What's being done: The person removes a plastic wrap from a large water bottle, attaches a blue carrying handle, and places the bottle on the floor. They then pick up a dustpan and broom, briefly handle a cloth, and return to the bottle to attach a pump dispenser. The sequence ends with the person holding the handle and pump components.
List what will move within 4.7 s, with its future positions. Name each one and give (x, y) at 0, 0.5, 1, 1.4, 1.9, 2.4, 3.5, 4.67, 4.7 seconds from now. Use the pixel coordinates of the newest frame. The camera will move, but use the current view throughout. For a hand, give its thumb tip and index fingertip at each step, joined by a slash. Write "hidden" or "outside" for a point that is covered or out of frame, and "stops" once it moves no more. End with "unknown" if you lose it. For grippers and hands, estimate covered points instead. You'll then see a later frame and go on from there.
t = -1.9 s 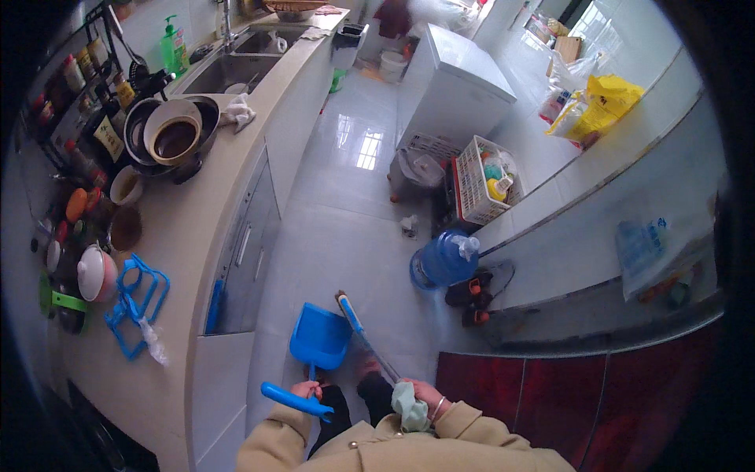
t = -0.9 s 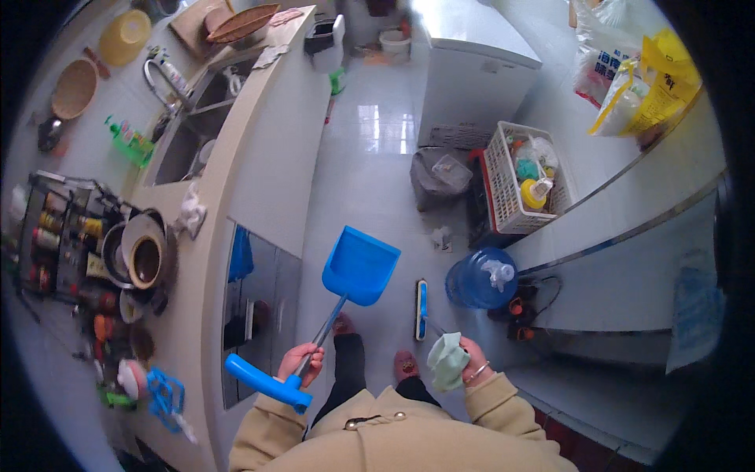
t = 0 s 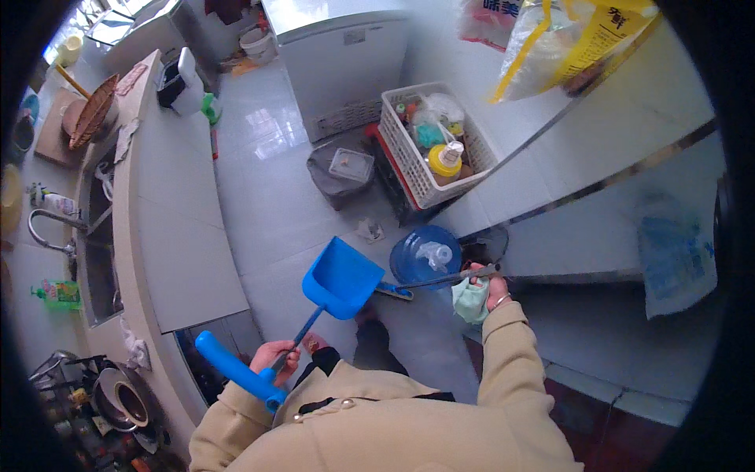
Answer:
blue long-handled dustpan: (342, 280) (355, 255) (306, 219) (187, 170) (124, 151) (164, 91) (136, 28) (140, 20) (140, 19)
blue broom with metal pole: (396, 290) (401, 263) stops
light green cloth: (470, 300) (426, 303) (295, 297) (170, 263) (82, 291) (93, 157) (173, 65) (184, 10) (183, 12)
left hand: (289, 341)/(295, 349) (308, 326)/(314, 332) (233, 309)/(250, 307) (130, 246)/(129, 225) (126, 221)/(119, 216) (114, 124)/(123, 128) (101, 42)/(106, 44) (117, 38)/(123, 41) (117, 37)/(123, 40)
right hand: (486, 262)/(472, 265) (430, 277)/(425, 274) (282, 259)/(276, 275) (154, 222)/(151, 233) (66, 260)/(74, 274) (77, 154)/(82, 161) (169, 56)/(170, 57) (176, 9)/(168, 7) (176, 10)/(168, 8)

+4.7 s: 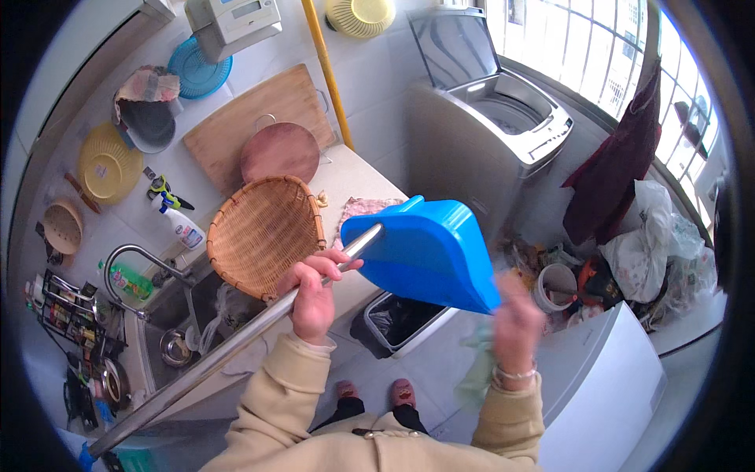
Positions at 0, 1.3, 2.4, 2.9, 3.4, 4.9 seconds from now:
blue long-handled dustpan: (421, 255) (229, 465) outside outside outside outside
light green cloth: (478, 366) (183, 469) outside outside outside hidden
left hand: (305, 278)/(322, 288) outside outside outside outside unknown
right hand: (499, 309)/(502, 275) outside unknown

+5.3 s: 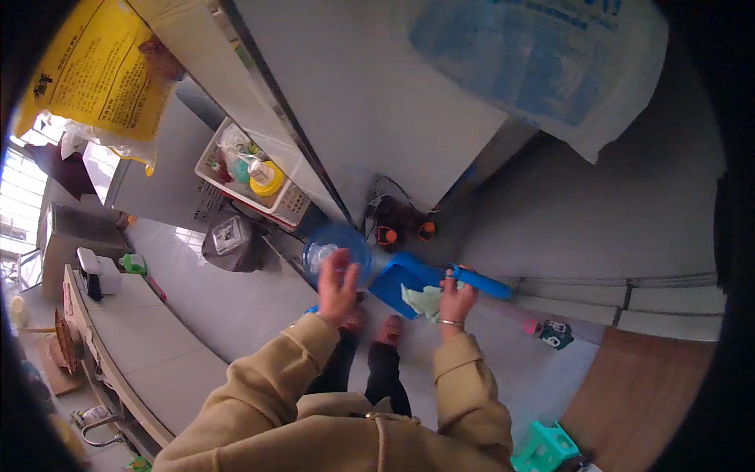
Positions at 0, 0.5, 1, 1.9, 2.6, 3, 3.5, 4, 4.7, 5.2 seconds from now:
blue long-handled dustpan: (403, 283) (400, 286) (400, 285) (414, 283) (425, 286) (401, 293) stops
blue broom with metal pole: (309, 301) (329, 305) (369, 309) (421, 255) (417, 261) (409, 269) stops
light green cloth: (422, 301) (428, 311) (433, 316) (410, 311) (418, 322) (423, 329) (389, 364) (322, 414) (409, 359) (440, 426)
left hand: (355, 267)/(346, 251) (292, 259)/(289, 259) (376, 282)/(364, 288) (443, 236)/(439, 249) (474, 271)/(461, 252) (411, 325)/(397, 293) (382, 354)/(382, 340) (314, 387)/(329, 362) (392, 366)/(391, 354) (415, 380)/(425, 380)
right hand: (449, 271)/(456, 269) (447, 277)/(455, 269) (443, 273)/(447, 264) (403, 273)/(433, 261) (419, 270)/(437, 261) (436, 294)/(444, 282) (443, 334)/(432, 324) (428, 353)/(410, 344) (394, 369)/(403, 347) (477, 371)/(465, 365)

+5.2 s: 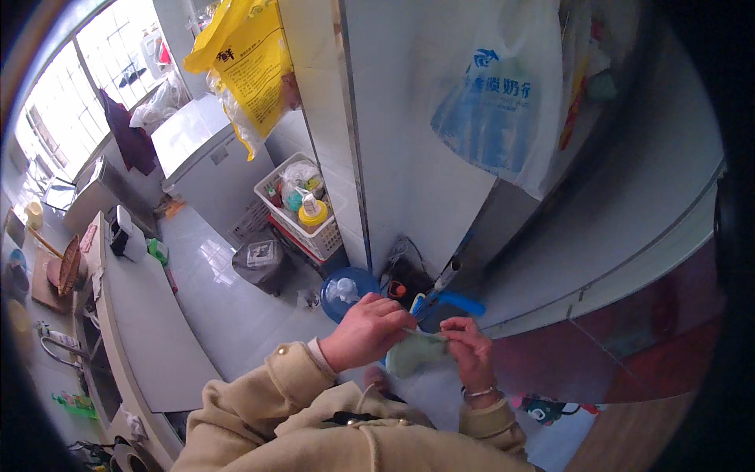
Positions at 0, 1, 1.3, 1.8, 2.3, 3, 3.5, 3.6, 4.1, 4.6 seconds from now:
light green cloth: (416, 352) (439, 274) (453, 284) stops
left hand: (401, 330)/(409, 327) (414, 231)/(414, 224) (392, 274)/(385, 270) (334, 314)/(336, 307) (250, 321)/(255, 318) (219, 350)/(222, 358) (288, 330)/(292, 333) (296, 323)/(301, 325) (340, 309)/(343, 310) (351, 307)/(352, 310)
right hand: (452, 344)/(442, 335) (474, 244)/(466, 237) (498, 266)/(493, 262) (510, 300)/(508, 304) (270, 336)/(268, 333) (236, 368)/(241, 368) (298, 342)/(301, 343) (317, 336)/(319, 338) (370, 315)/(378, 306) (354, 317)/(354, 324)

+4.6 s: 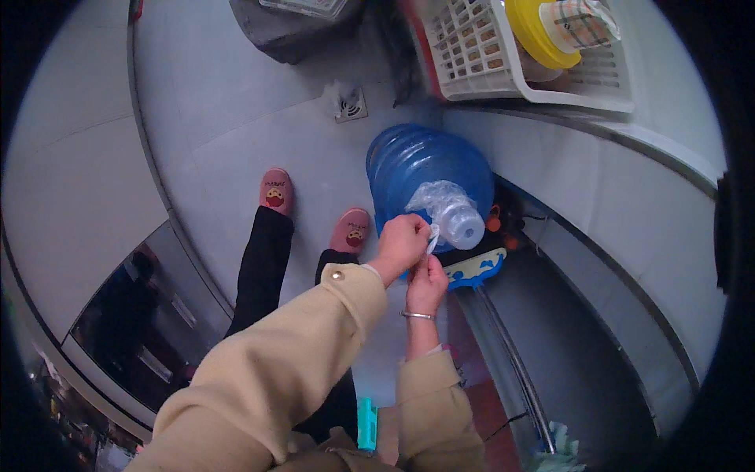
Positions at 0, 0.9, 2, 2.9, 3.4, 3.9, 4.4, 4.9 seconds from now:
clear plastic wrap: (445, 210) (445, 210) (445, 209) (445, 210) (443, 212) (448, 208) (449, 211) (446, 270)
left hand: (427, 228)/(423, 229) (427, 234)/(428, 231) (416, 232)/(417, 234) (423, 218)/(418, 219) (388, 245)/(387, 240) (436, 225)/(431, 222) (433, 209)/(434, 213) (409, 268)/(409, 270)
right hand: (420, 252)/(410, 260) (413, 254)/(412, 251) (435, 240)/(429, 241) (428, 244)/(430, 233) (441, 235)/(433, 230) (440, 242)/(429, 225) (467, 262)/(461, 259) (450, 326)/(455, 318)

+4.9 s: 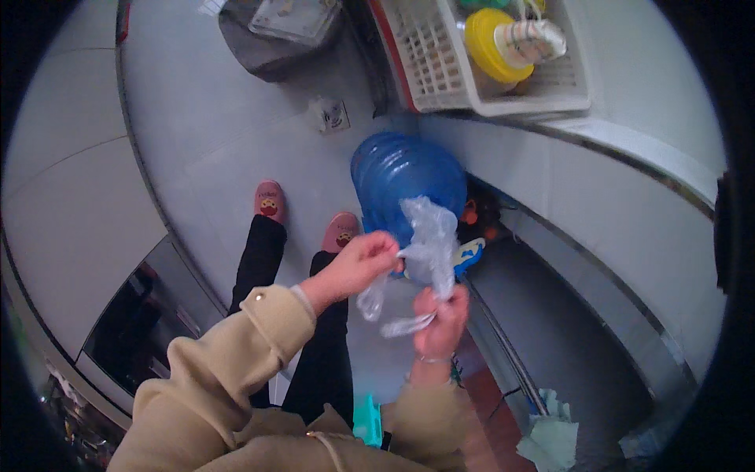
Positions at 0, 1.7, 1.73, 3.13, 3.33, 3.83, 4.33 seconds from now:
clear plastic wrap: (427, 250) outside outside outside outside outside (191, 466)
blue plastic bottle handle: hidden outside outside (185, 469) (185, 465) (178, 469) (167, 446)
left hand: (398, 255)/(398, 258) outside outside outside outside/(192, 467) outside (187, 469)/(186, 469)
right hand: (437, 301)/(440, 294) (148, 454)/(160, 459) (149, 457)/(160, 461) outside outside outside outside/(200, 464)

